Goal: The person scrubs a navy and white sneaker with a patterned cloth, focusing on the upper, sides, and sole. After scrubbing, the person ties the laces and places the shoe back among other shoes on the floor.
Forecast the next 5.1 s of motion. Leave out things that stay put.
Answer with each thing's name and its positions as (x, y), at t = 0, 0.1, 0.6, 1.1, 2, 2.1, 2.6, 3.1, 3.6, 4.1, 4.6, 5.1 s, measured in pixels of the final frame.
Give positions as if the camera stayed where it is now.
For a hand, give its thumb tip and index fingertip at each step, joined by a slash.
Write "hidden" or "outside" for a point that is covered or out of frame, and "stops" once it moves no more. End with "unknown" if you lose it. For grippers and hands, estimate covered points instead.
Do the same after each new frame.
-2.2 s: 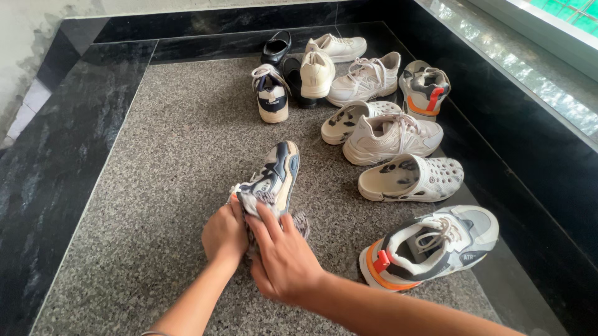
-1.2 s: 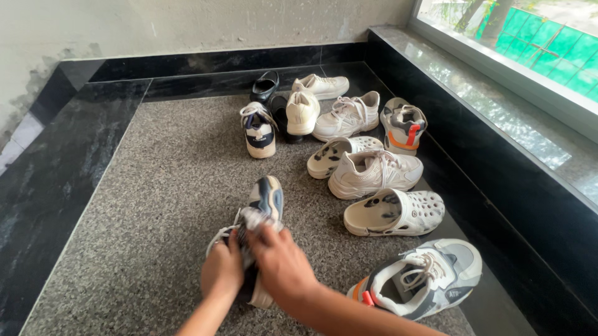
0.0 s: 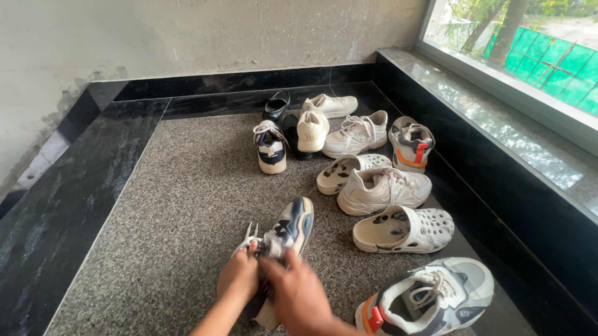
navy and white sneaker: (278, 254) (278, 253) (273, 267) (275, 268) (275, 272) (271, 276) (272, 278) (267, 277) (268, 275) (271, 280) (277, 283) (283, 295)
black and white patterned cloth: (273, 250) (269, 270) (298, 237) (281, 266) (282, 266) (294, 263) (300, 265) (274, 284) (299, 258) (304, 258) (279, 287) (303, 283)
left hand: (251, 246)/(251, 258) (250, 244)/(250, 253) (256, 243)/(252, 256) (260, 233)/(252, 253) (265, 241)/(255, 253) (264, 246)/(258, 257) (272, 247)/(258, 265) (260, 247)/(252, 260) (257, 247)/(248, 264) (262, 249)/(251, 266) (267, 253)/(255, 269) (286, 281)/(271, 279)
right hand: (284, 288)/(263, 261) (280, 296)/(258, 264) (306, 226)/(289, 208) (291, 283)/(261, 265) (289, 289)/(266, 260) (296, 275)/(273, 255) (297, 249)/(315, 220) (287, 287)/(268, 258) (315, 264)/(304, 234) (319, 234)/(306, 220) (292, 292)/(269, 269) (311, 289)/(295, 262)

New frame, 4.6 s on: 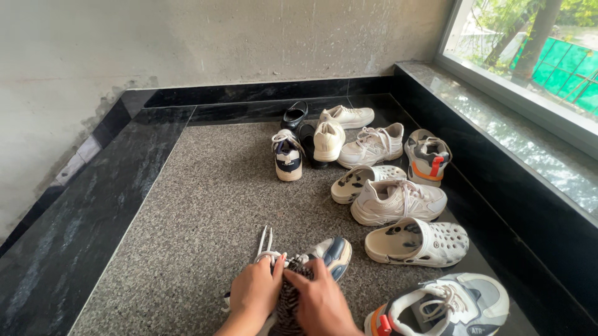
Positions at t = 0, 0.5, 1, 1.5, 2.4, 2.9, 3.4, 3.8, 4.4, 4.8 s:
navy and white sneaker: (292, 285) (297, 296) (303, 292) (289, 275) (291, 282) (277, 301) (289, 272) (289, 280) (294, 285) (289, 287)
black and white patterned cloth: (293, 287) (317, 286) (334, 285) (305, 256) (303, 280) (281, 285) (323, 268) (303, 283) (278, 283) (334, 279)
left hand: (283, 255)/(271, 270) (300, 282)/(286, 280) (296, 268)/(281, 305) (280, 260)/(281, 287) (287, 296)/(280, 315) (260, 269)/(265, 289) (272, 277)/(276, 278) (256, 267)/(264, 303) (258, 272)/(270, 290) (255, 274)/(266, 297)
right hand: (306, 294)/(284, 270) (323, 292)/(309, 265) (346, 284)/(332, 263) (306, 262)/(307, 231) (321, 295)/(294, 271) (296, 305)/(278, 276) (329, 274)/(324, 244) (323, 300)/(298, 270) (287, 301)/(270, 273) (353, 285)/(329, 260)

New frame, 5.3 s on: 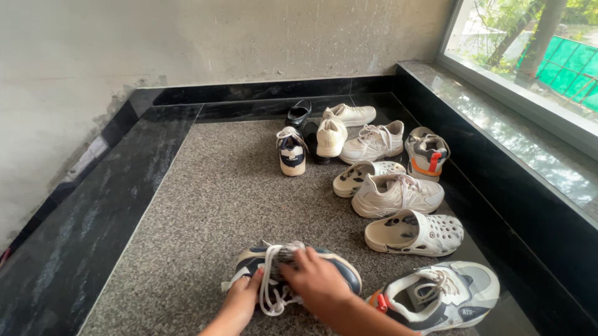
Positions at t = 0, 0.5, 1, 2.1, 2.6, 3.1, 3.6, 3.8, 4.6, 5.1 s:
navy and white sneaker: (292, 274) (292, 279) (287, 279) (298, 281) (287, 290) (283, 291) (277, 292) (279, 296) (295, 291) (297, 294)
black and white patterned cloth: (288, 263) (324, 269) (306, 263) (339, 288) (292, 278) (296, 290) (301, 318) (308, 327) (293, 305) (295, 295)
left hand: (259, 269)/(271, 286) (264, 273)/(266, 287) (262, 275)/(262, 296) (277, 263)/(270, 281) (265, 265)/(255, 289) (269, 262)/(262, 267) (269, 272)/(263, 273) (286, 272)/(275, 269) (278, 257)/(279, 262) (266, 269)/(254, 260)
right hand: (305, 289)/(283, 263) (337, 283)/(326, 253) (321, 281)/(298, 258) (359, 290)/(333, 267) (304, 295)/(285, 274) (314, 311)/(289, 283) (321, 327)/(299, 302) outside/(307, 316) (307, 327)/(288, 311) (313, 322)/(290, 306)

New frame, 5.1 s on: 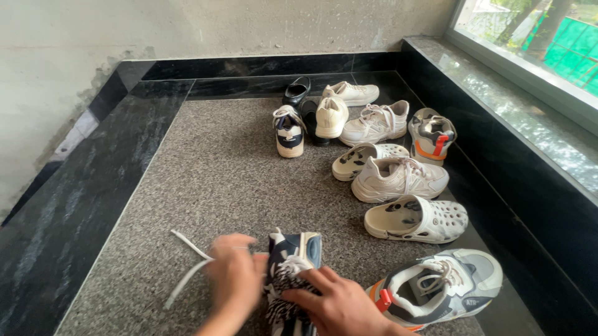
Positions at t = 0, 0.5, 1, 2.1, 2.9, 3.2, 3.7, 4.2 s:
black and white patterned cloth: (291, 285) (295, 254) (290, 283) (297, 248) (298, 268) (303, 239) (299, 278) (305, 254)
left hand: (260, 254)/(247, 245) (281, 244)/(285, 253) (281, 242)/(286, 254) (283, 248)/(286, 260) (295, 236)/(294, 250) (285, 246)/(292, 243) (292, 248)/(294, 253) (283, 247)/(286, 253)
right hand: (309, 313)/(285, 296) (312, 274)/(291, 257) (299, 317)/(286, 289) (311, 251)/(293, 230) (315, 282)/(292, 259) (313, 253)/(303, 226) (327, 296)/(297, 263) (316, 269)/(302, 245)

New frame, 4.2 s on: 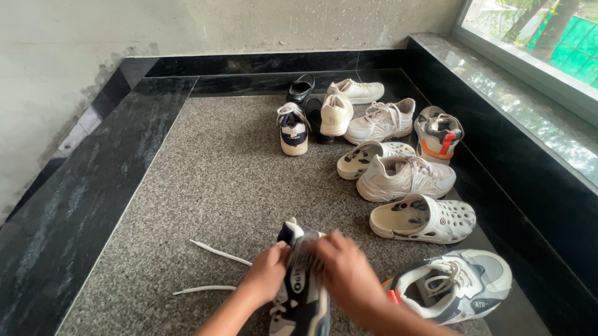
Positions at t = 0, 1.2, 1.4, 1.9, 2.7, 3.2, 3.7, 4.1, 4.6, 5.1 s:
navy and white sneaker: (301, 285) (309, 300) (316, 286) (314, 290) (323, 192) (340, 238) (344, 272) (336, 276) (330, 282) (329, 275)
black and white patterned cloth: (310, 257) (322, 251) (330, 229) (330, 230) (343, 121) (328, 183) (348, 214) (312, 220) (314, 222) (301, 204)
left hand: (287, 250)/(290, 256) (301, 239)/(305, 269) (315, 236)/(312, 259) (309, 225)/(311, 248) (303, 109)/(309, 143) (302, 165)/(324, 193) (304, 196)/(333, 211) (279, 210)/(305, 227) (275, 206)/(299, 224) (265, 209)/(290, 231)
right hand: (322, 273)/(308, 249) (334, 269)/(324, 240) (336, 239)/(333, 214) (331, 238)/(337, 219) (330, 101)/(341, 90) (332, 155)/(335, 155) (345, 248)/(342, 203) (305, 206)/(317, 203) (314, 255)/(309, 218) (299, 219)/(308, 205)

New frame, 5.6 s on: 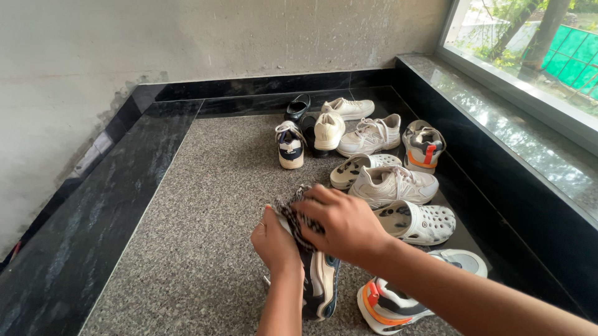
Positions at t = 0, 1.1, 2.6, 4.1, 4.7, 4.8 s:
navy and white sneaker: (315, 266) (315, 261) (346, 270) (363, 242) (335, 250) (326, 256)
black and white patterned cloth: (302, 217) (316, 210) (328, 218) (361, 196) (318, 209) (310, 211)
left hand: (267, 208)/(285, 226) (278, 207)/(290, 232) (310, 211)/(321, 242) (335, 189)/(334, 219) (300, 209)/(313, 227) (287, 210)/(303, 232)
right hand: (301, 228)/(297, 205) (315, 197)/(320, 190) (326, 215)/(333, 212) (354, 189)/(355, 185) (316, 212)/(315, 196) (307, 219)/(308, 203)

